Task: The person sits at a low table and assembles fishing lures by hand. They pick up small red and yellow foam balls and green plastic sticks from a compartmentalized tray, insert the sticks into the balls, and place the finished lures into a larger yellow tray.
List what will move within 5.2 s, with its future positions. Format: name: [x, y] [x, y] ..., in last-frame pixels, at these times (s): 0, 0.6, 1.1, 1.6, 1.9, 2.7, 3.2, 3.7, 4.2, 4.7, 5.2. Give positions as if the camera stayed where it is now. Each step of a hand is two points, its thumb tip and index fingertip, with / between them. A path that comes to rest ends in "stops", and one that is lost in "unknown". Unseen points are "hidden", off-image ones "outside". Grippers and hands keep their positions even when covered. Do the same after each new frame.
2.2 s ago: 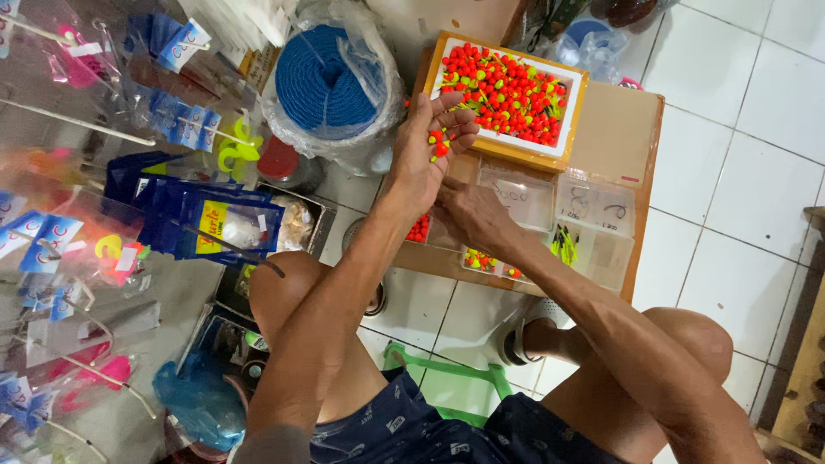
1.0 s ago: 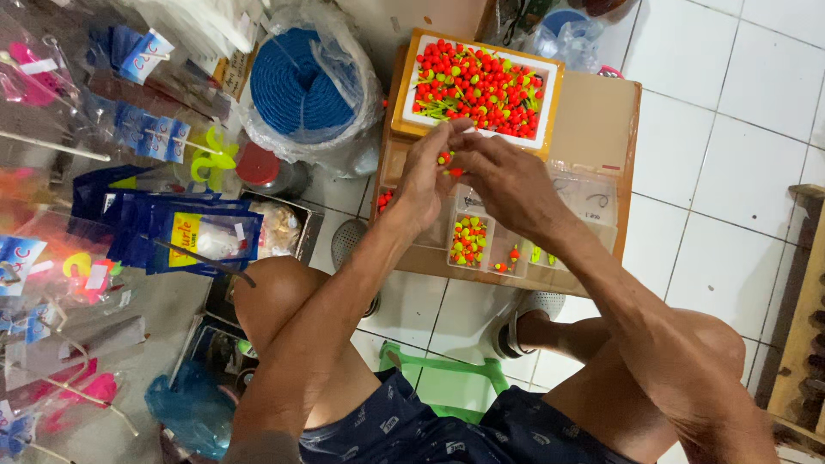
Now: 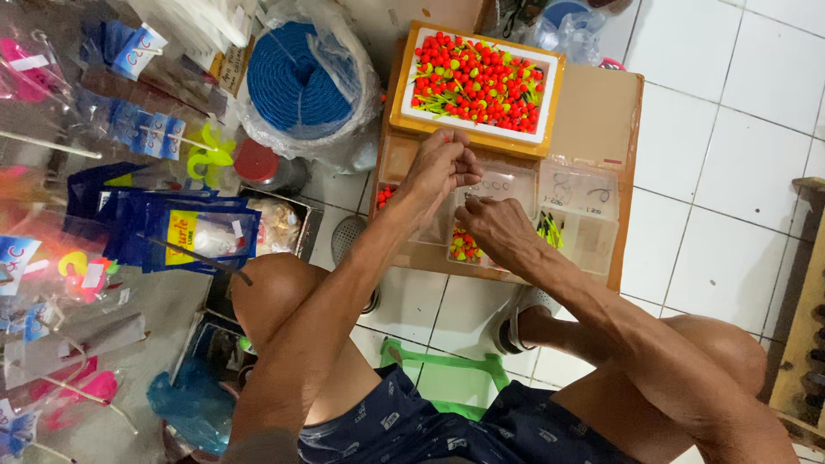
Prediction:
left hand: [460, 147]/[466, 141] [484, 185]/[479, 170] [465, 181]/[483, 145] [466, 176]/[475, 161] [461, 176]/[469, 163] [461, 185]/[461, 177] [459, 197]/[452, 192] [461, 198]/[452, 191] [461, 199]/[454, 189] [455, 195]/[452, 194] [469, 154]/[476, 143]
right hand: [478, 224]/[470, 221] [489, 176]/[483, 167] [484, 233]/[483, 236] [484, 238]/[479, 247] [520, 215]/[519, 217] [535, 173]/[533, 174] [546, 94]/[537, 92] [534, 92]/[543, 95] [541, 88]/[541, 81] [533, 103]/[545, 104] [525, 120]/[522, 118]

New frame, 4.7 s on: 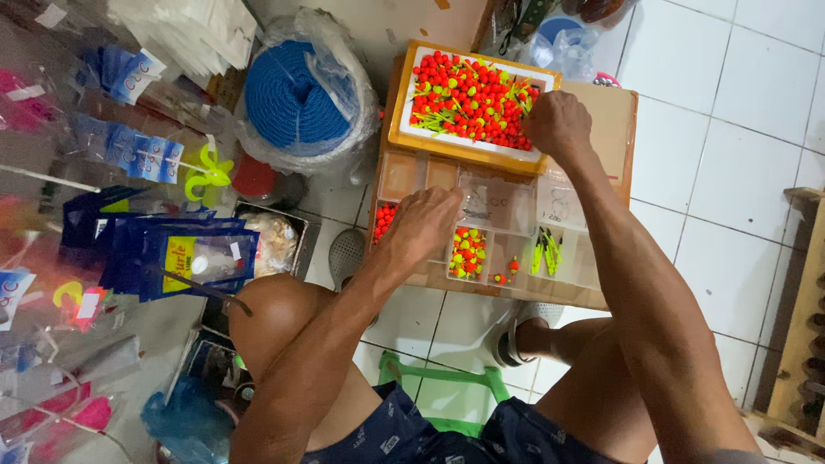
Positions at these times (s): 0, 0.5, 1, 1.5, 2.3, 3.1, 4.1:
left hand: [456, 214]/[452, 212] [470, 175]/[476, 163] [499, 190]/[498, 185] [504, 189]/[508, 181] [491, 196]/[497, 193] [485, 198]/[485, 199] [482, 172]/[486, 156]
right hand: [531, 120]/[542, 121] [524, 139]/[521, 137] [506, 206]/[499, 203] [565, 247]/[568, 253] [543, 136]/[536, 126] [524, 96]/[519, 88] [524, 123]/[514, 118]

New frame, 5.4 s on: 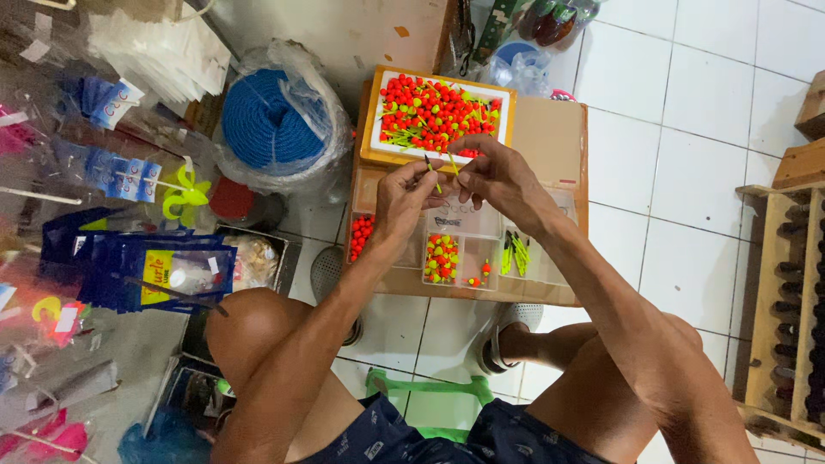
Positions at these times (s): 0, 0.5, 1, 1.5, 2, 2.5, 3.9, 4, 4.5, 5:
left hand: [435, 173]/[441, 162] [438, 177]/[443, 166] [448, 188]/[450, 159] [461, 192]/[460, 159] [463, 195]/[472, 173] [472, 199]/[481, 181] [471, 203]/[481, 189] [471, 205]/[482, 191] stops
right hand: [460, 180]/[452, 150] [450, 175]/[444, 166] [453, 185]/[450, 172] [487, 195]/[483, 188] [519, 251]/[517, 249] [517, 257]/[517, 254] [511, 263]/[516, 263] [516, 264]/[520, 261] [523, 259]/[519, 263] [526, 239]/[523, 234]

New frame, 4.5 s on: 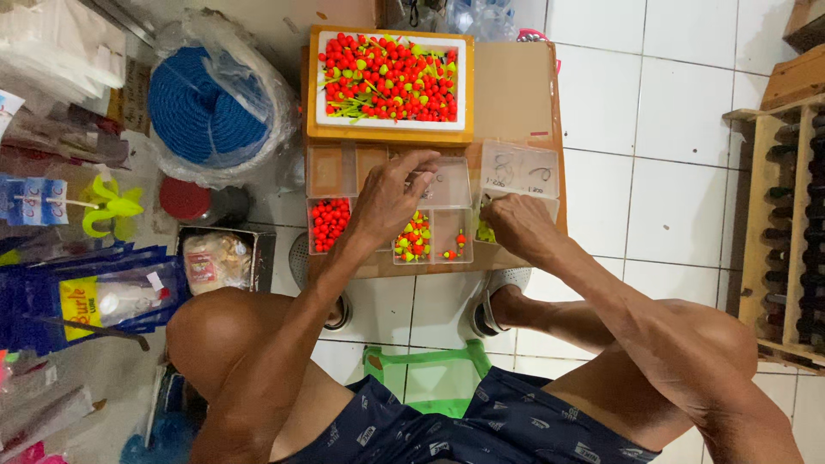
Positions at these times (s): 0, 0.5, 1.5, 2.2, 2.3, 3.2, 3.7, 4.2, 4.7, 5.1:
red and yellow foam float: hidden hidden hidden hidden hidden [427, 169] [435, 181] [444, 201] hidden hidden
small red foam ball: hidden hidden hidden hidden hidden [416, 176] [432, 191] [433, 208] [433, 196] [437, 197]
left hand: [427, 177]/[439, 158] [430, 179]/[442, 163] [420, 209]/[421, 202] [413, 206]/[415, 199] [415, 196]/[412, 202] [402, 146]/[422, 139] [435, 176]/[443, 159] [439, 192]/[453, 180] [412, 157]/[442, 165] [435, 177]/[449, 168]
right hand: [498, 223]/[494, 228] [498, 202]/[495, 197] [368, 67]/[353, 49] [370, 75]/[364, 80] [373, 77]/[359, 78] [424, 174]/[409, 166] [442, 189]/[437, 177] [454, 204]/[448, 194] [459, 237]/[460, 237] [440, 205]/[444, 194]

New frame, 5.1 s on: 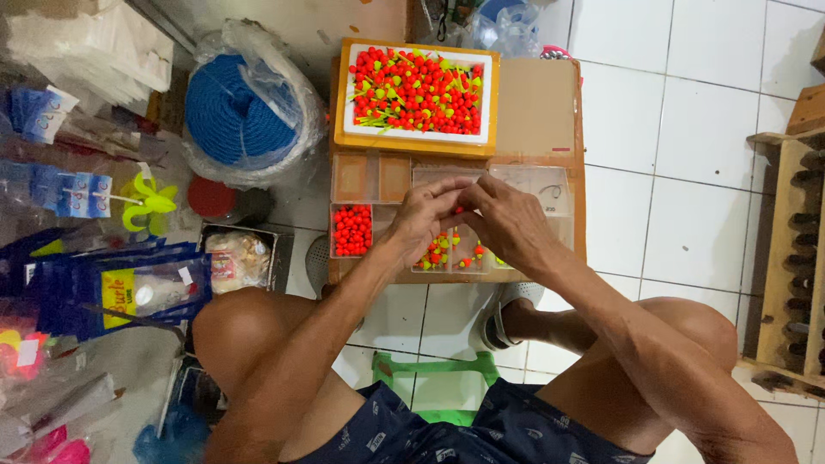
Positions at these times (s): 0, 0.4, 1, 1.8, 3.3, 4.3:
small red foam ball: [459, 209] [421, 206] hidden hidden hidden hidden
left hand: [457, 189]/[471, 181] [401, 157]/[413, 146] [360, 132]/[378, 116] [380, 147]/[398, 135] [347, 139]/[361, 118] [361, 128]/[365, 118]
right hand: [462, 217]/[466, 207] [424, 214]/[429, 204] [379, 238]/[375, 234] [384, 178]/[380, 166] [391, 151]/[392, 153] [367, 228]/[369, 225]

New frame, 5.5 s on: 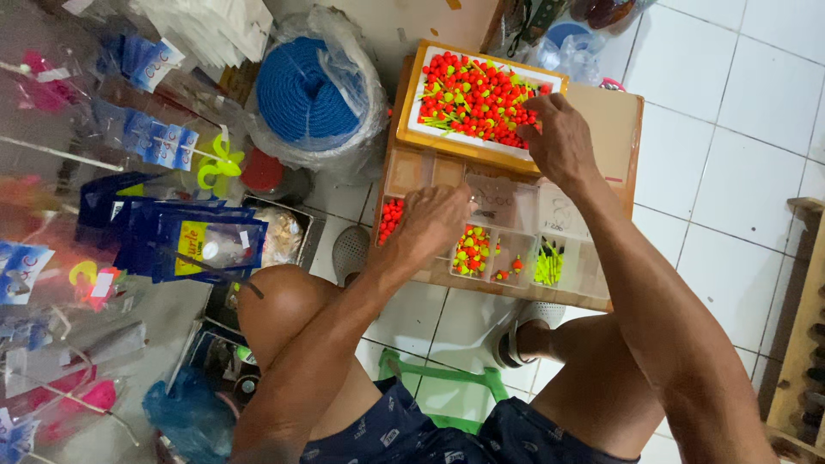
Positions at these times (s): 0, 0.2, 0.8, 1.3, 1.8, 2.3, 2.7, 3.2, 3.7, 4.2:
red and yellow foam float: hidden hidden hidden hidden hidden [481, 168] [483, 170] [501, 163] hidden hidden
left hand: [466, 206]/[462, 209] [475, 210]/[463, 214] [476, 211]/[464, 211] [478, 203]/[465, 207] [457, 136]/[470, 132] [467, 143]/[491, 143] [477, 153]/[497, 144] [469, 142]/[500, 144] [468, 166]/[488, 148] [479, 165]/[495, 155]
right hand: [522, 129]/[524, 106] [500, 111]/[502, 89] [488, 107]/[482, 88] [506, 103]/[504, 112] [491, 111]/[486, 116] [496, 136]/[480, 137] [498, 166]/[497, 158] [512, 163]/[513, 160] [503, 233]/[503, 239] [525, 247]/[518, 253]

